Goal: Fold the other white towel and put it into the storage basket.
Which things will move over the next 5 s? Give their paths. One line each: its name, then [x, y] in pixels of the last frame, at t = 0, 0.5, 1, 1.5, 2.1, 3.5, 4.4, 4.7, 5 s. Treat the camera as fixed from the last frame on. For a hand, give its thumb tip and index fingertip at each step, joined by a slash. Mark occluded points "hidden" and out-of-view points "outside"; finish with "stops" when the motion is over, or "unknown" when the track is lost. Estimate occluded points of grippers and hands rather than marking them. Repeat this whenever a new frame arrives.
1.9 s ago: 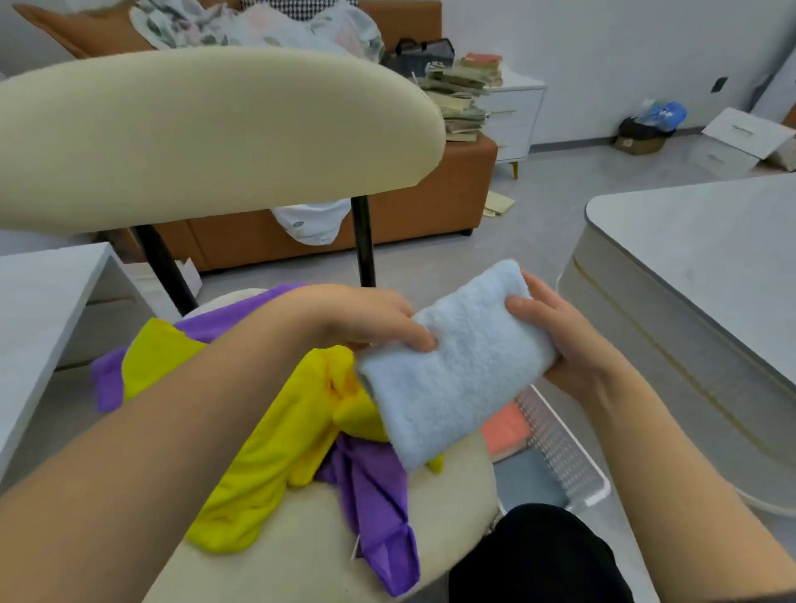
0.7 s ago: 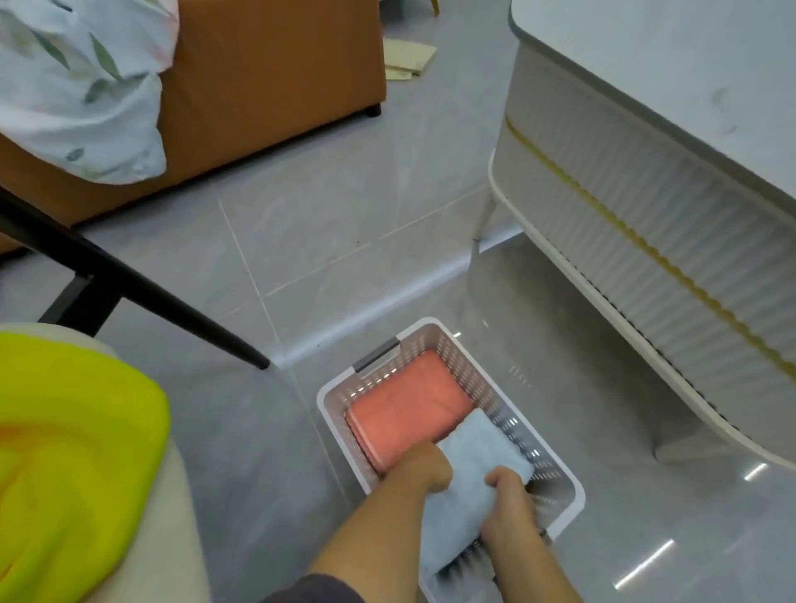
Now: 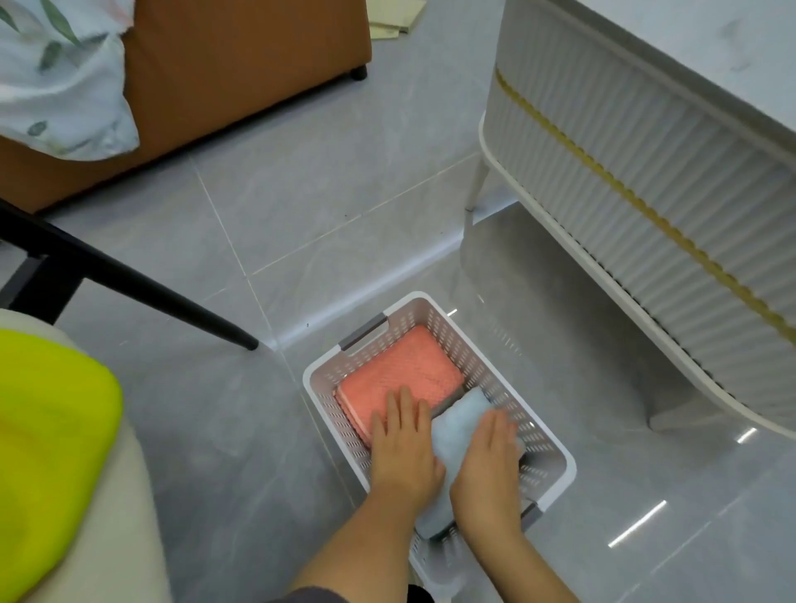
light blue towel: [453, 450] [445, 466] [401, 560] [401, 560] [401, 560] [401, 560] [401, 560] [401, 560] hidden
white towel with red lettering: outside outside outside outside outside outside outside [188, 373] [182, 373]
yellow cloth: [50, 448] [50, 448] [50, 448] [50, 448] [52, 516] outside outside outside outside
left hand: [436, 461]/[414, 404] [414, 472]/[417, 410] [376, 413]/[386, 375] unknown
right hand: [463, 467]/[497, 404] [445, 439]/[442, 387] [462, 428]/[450, 348] unknown

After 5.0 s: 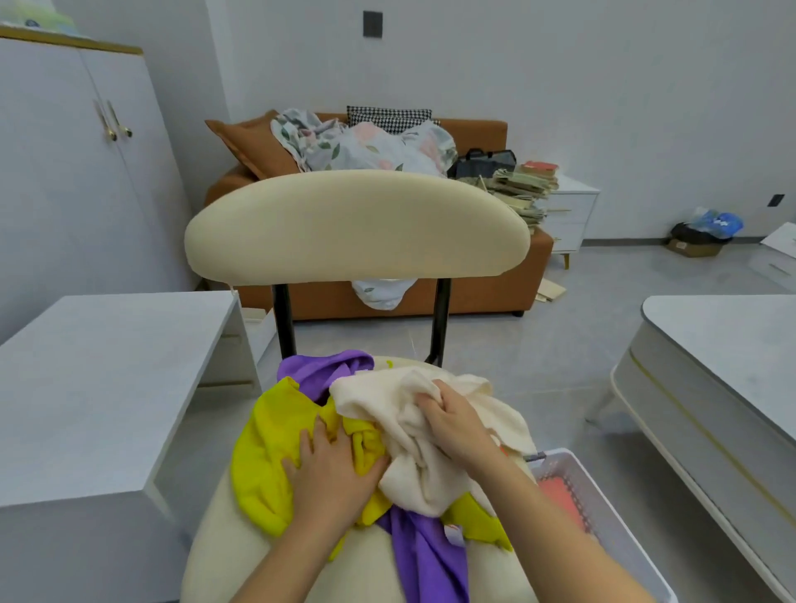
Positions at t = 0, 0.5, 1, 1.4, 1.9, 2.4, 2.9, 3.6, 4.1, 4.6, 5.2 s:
white towel with red lettering: [420, 435] [419, 409] [402, 314] [386, 323] [392, 385] [371, 379] [380, 384] [395, 377] [394, 281] [373, 116] [400, 162]
yellow cloth: [317, 445] [327, 445] [238, 479] stops
left hand: [386, 447]/[338, 412] [374, 412]/[314, 361] [425, 254]/[409, 257] [366, 175]/[380, 170] [426, 265]/[394, 265] [377, 219]/[381, 248] [370, 228]/[384, 245] [381, 259]/[396, 256] [163, 8]/[146, 91] unknown
right hand: [421, 392]/[415, 405] [435, 323]/[440, 350] [457, 174]/[438, 166] [472, 252]/[475, 267] [470, 232]/[444, 230] [463, 235]/[482, 156] [385, 307]/[386, 222] [441, 130]/[446, 163] outside unknown

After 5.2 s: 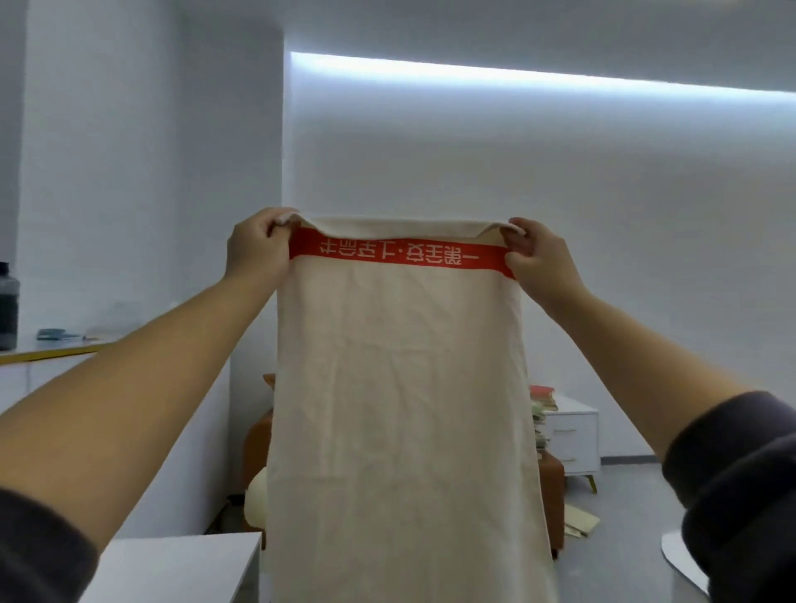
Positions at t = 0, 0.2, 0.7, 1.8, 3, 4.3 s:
white towel with red lettering: [403, 429] [391, 488] outside outside outside outside
left hand: [285, 219]/[304, 213] [298, 307]/[312, 302] [293, 487]/[293, 485] outside outside outside
right hand: [512, 259]/[512, 222] [491, 339]/[488, 306] [491, 482]/[479, 480] outside outside outside

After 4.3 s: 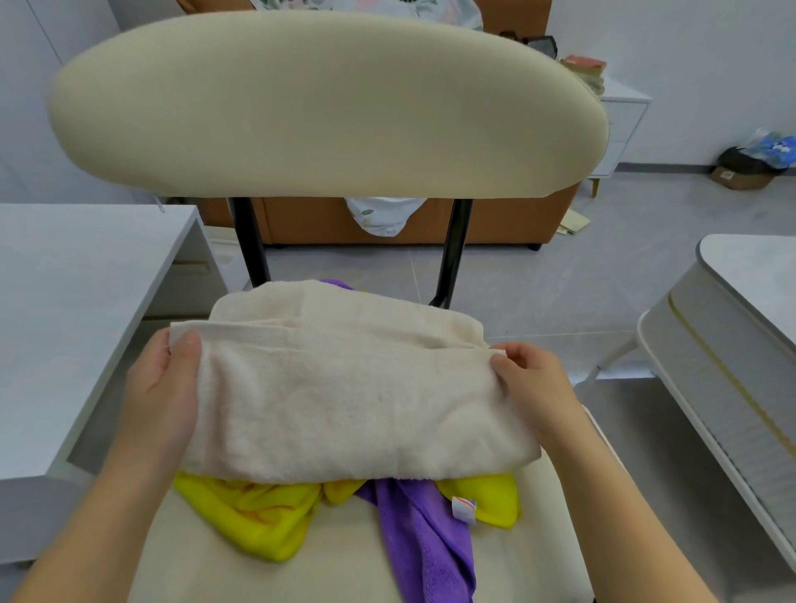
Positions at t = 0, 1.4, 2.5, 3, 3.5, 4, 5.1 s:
white towel with red lettering: [358, 392] [354, 391] [351, 397] [353, 396] [361, 361] hidden [357, 459]
left hand: [190, 329]/[215, 339] [189, 339]/[181, 313] [193, 353]/[204, 338] [189, 346]/[201, 342] [83, 304]/[83, 270] unknown
right hand: [495, 353]/[484, 353] [515, 329]/[506, 321] [503, 371]/[499, 368] [518, 344]/[514, 361] [661, 246]/[647, 267] unknown

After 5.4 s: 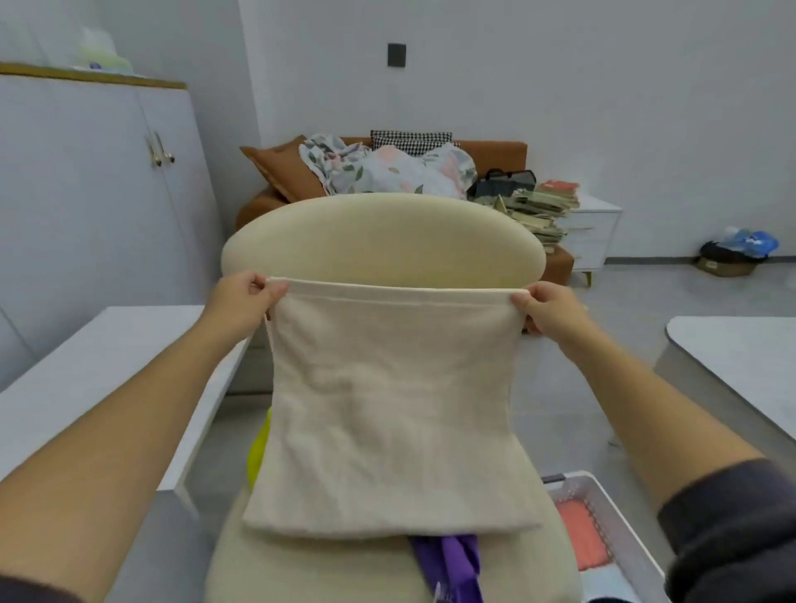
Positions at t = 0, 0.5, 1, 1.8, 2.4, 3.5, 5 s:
white towel with red lettering: [393, 410] [391, 468] [391, 477] [391, 471] [394, 474] [408, 417] [391, 464]
left hand: [286, 281]/[278, 293] [252, 406]/[246, 410] [234, 533]/[229, 528] [246, 488]/[242, 486] [267, 564]/[262, 520] [252, 338]/[260, 358] [368, 388]/[350, 398]
right hand: [512, 290]/[511, 302] [539, 407]/[536, 403] [554, 520]/[550, 517] [539, 486]/[542, 484] [530, 562]/[519, 512] [573, 334]/[563, 347] [426, 397]/[445, 406]

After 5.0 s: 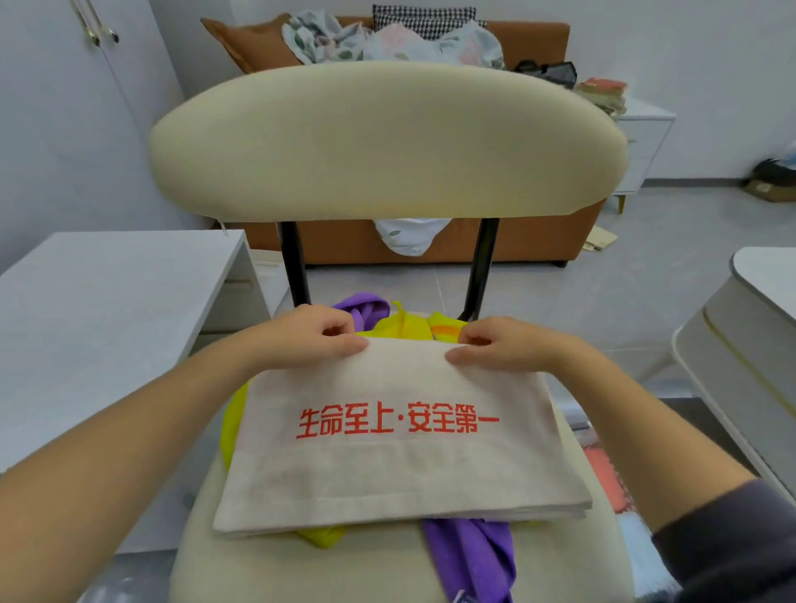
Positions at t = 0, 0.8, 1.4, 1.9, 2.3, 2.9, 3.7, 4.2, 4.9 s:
white towel with red lettering: [398, 433] [398, 437] [400, 431] [401, 432] [395, 433] [440, 430] [429, 434] [430, 437] [424, 440]
left hand: [369, 339]/[346, 351] [354, 352]/[314, 366] [271, 380]/[282, 391] [260, 387]/[260, 412] [269, 395]/[250, 390] [404, 392]/[416, 396] [407, 349]/[430, 335] [400, 346]/[380, 357] [376, 364]/[363, 353]
right hand: [445, 350]/[467, 360] [445, 346]/[488, 365] [527, 365]/[514, 380] [535, 379]/[530, 388] [526, 405]/[535, 384] [515, 397]/[509, 372] [412, 393]/[433, 407] [429, 391]/[438, 413] [404, 446]/[409, 417]

